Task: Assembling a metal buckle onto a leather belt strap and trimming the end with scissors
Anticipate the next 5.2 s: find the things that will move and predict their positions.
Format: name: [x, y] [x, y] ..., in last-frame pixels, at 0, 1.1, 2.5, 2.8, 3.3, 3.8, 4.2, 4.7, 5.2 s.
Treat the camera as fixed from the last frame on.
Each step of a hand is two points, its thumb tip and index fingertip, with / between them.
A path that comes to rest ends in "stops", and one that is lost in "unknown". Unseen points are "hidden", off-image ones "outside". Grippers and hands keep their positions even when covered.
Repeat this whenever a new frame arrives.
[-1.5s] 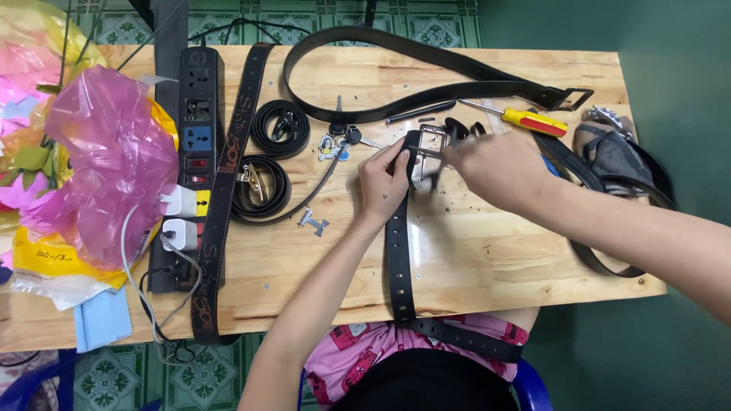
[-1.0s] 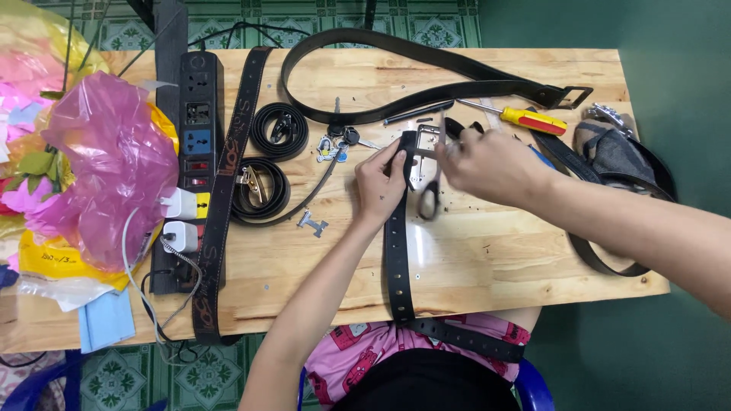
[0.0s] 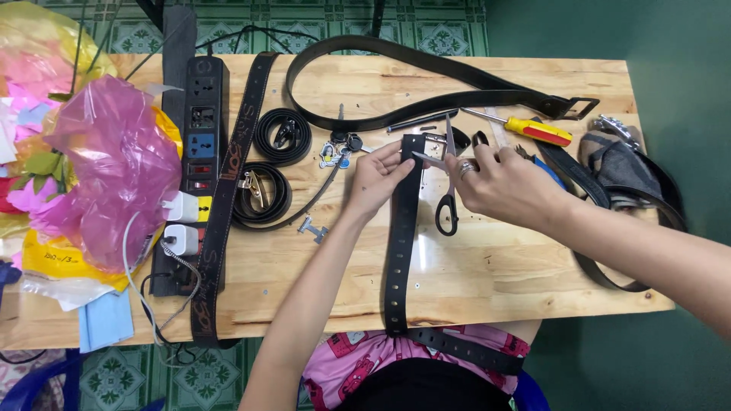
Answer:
right hand: [479, 164]/[468, 166] [476, 154]/[466, 156] [489, 158]/[480, 157] [456, 176]/[454, 176] [488, 160]/[478, 159] [474, 166]/[473, 171] [461, 175]/[466, 180] [469, 178]/[459, 171] [451, 167]/[451, 198]

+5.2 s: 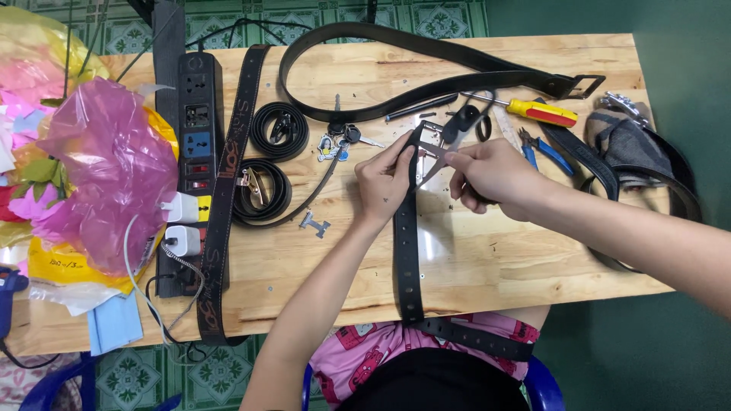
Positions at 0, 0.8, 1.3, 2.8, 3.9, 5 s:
black-handled scissors: [447, 156] [460, 149] [476, 152] [463, 145] [469, 150] [471, 159]
left hand: [405, 149]/[409, 132] [412, 146]/[415, 130] [419, 159]/[422, 141] [415, 156]/[416, 136] [418, 162]/[419, 140] [422, 166]/[422, 143]
right hand: [447, 156]/[447, 187] [483, 169]/[480, 155] [497, 143]/[514, 145] [522, 168]/[489, 151] [518, 148]/[509, 131] [517, 145]/[515, 150]

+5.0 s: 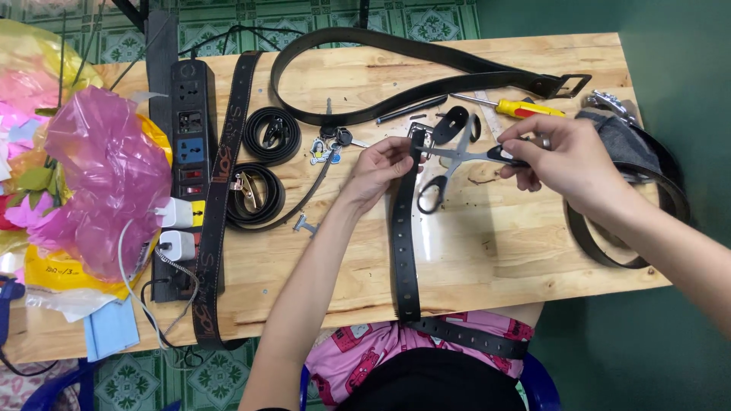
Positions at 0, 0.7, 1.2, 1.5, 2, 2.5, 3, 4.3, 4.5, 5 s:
black-handled scissors: [459, 156] [458, 155] [455, 158] [457, 149] [457, 154] [457, 160] [461, 145] [465, 164] [470, 159] [507, 184]
left hand: [413, 166]/[412, 143] [414, 163]/[413, 144] [415, 167]/[414, 145] [412, 160]/[412, 141] [413, 161]/[413, 140] [418, 167]/[417, 147] [412, 160]/[411, 142] [419, 163]/[424, 142] [408, 155]/[410, 133] [404, 148]/[415, 137]
right hand: [503, 142]/[501, 147] [496, 166]/[492, 166] [497, 151]/[472, 134] [500, 140]/[496, 134] [491, 170]/[483, 168] [487, 165]/[496, 162] [498, 163]/[505, 139] [513, 161]/[488, 152] [516, 167]/[525, 170] [550, 178]/[527, 185]

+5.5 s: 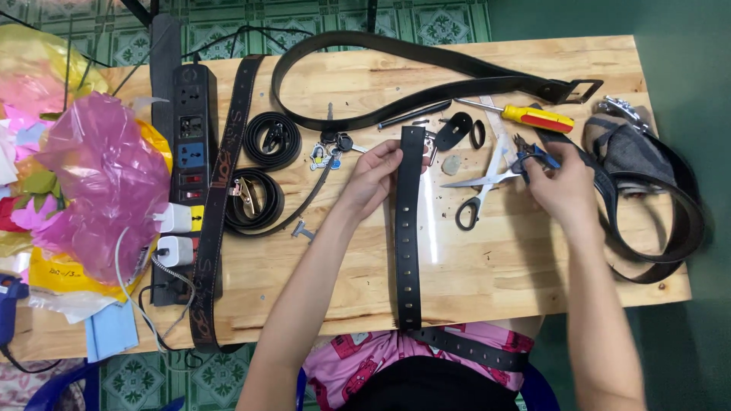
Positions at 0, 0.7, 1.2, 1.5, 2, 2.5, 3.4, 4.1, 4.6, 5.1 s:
black leather belt strap with punched holes: [407, 267] [400, 266] [397, 268] [426, 264] [416, 267] [413, 266] [387, 257] [391, 263] stops
black-handled scissors: [489, 180] [503, 169] stops
left hand: [403, 153]/[413, 146] [417, 164]/[417, 152] [416, 165]/[416, 156] [423, 163]/[424, 143] [423, 166]/[416, 156] [428, 177]/[423, 158] [420, 160]/[427, 162] [437, 171]/[438, 148] [428, 168]/[428, 153] [436, 173]/[437, 157]
right hand: [529, 162]/[543, 150] [428, 170]/[429, 160] [423, 176]/[425, 164] [434, 168]/[426, 160] [430, 167]/[426, 163] [439, 158]/[440, 155] [427, 166]/[438, 153] [432, 169]/[438, 164] [441, 166]/[437, 159] [444, 167]/[443, 169]

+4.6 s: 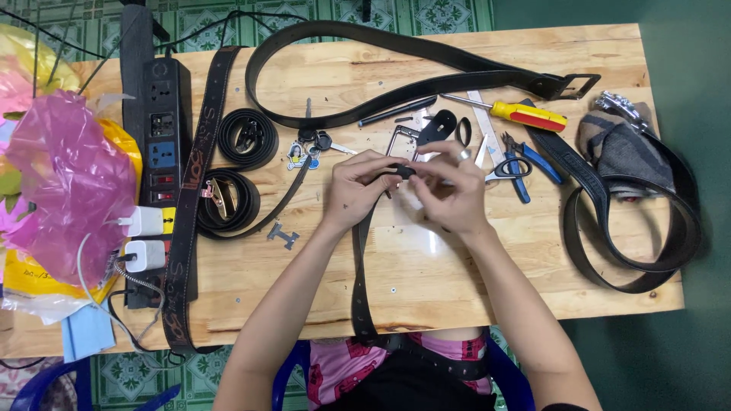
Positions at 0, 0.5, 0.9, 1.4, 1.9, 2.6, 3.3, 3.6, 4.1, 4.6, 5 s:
black leather belt strap with punched holes: [360, 276] [358, 276] [358, 276] [360, 277] [357, 278] [347, 272] [343, 283] [340, 284] [340, 279] [341, 269] [341, 270]
black-handled scissors: [483, 176] [483, 176] [483, 176] [483, 176] [483, 176] [483, 176] [469, 204] [470, 226] [442, 180] [403, 161] [404, 162]
left hand: [402, 174]/[402, 157] [409, 179]/[410, 163] [409, 178]/[410, 161] [408, 178]/[412, 162] [412, 185]/[417, 172] [389, 162]/[386, 134] [385, 160]/[385, 156] [384, 160]/[385, 158] [377, 157]/[379, 154] [382, 154]/[384, 149] [383, 157]/[385, 152]
right hand: [414, 173]/[409, 166] [417, 174]/[416, 176] [422, 166]/[420, 175] [416, 175]/[417, 176] [424, 180]/[423, 184] [483, 213]/[509, 173] [476, 236]/[497, 219] [492, 256]/[497, 247] [434, 197]/[458, 189] [416, 187]/[433, 171] [425, 182]/[437, 176]

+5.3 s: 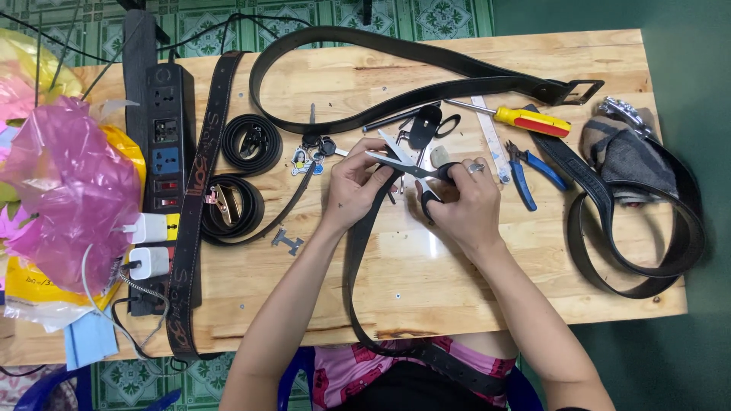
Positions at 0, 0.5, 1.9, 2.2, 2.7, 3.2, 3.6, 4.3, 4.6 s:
black leather belt strap with punched holes: [349, 281] [348, 279] [363, 272] [360, 271] [361, 272] [369, 272] [380, 272] [388, 277] [388, 276]
black-handled scissors: [415, 171] [454, 159] [453, 161] [447, 170] [425, 179] [427, 180] [428, 181] stops
left hand: [391, 166]/[395, 161] [389, 161]/[394, 158] [371, 150]/[377, 147] [372, 148]/[379, 148] [370, 153]/[384, 151] [372, 153]/[384, 149] [372, 152]/[385, 145] [387, 159]/[394, 141] [388, 161]/[393, 142]
right hand: [434, 182]/[448, 189] [459, 183]/[470, 175] [443, 175]/[462, 165] [449, 196]/[461, 182] [435, 211]/[442, 181] [435, 217]/[442, 187] [434, 215]/[442, 186] [438, 217]/[442, 183] [442, 217]/[438, 163]

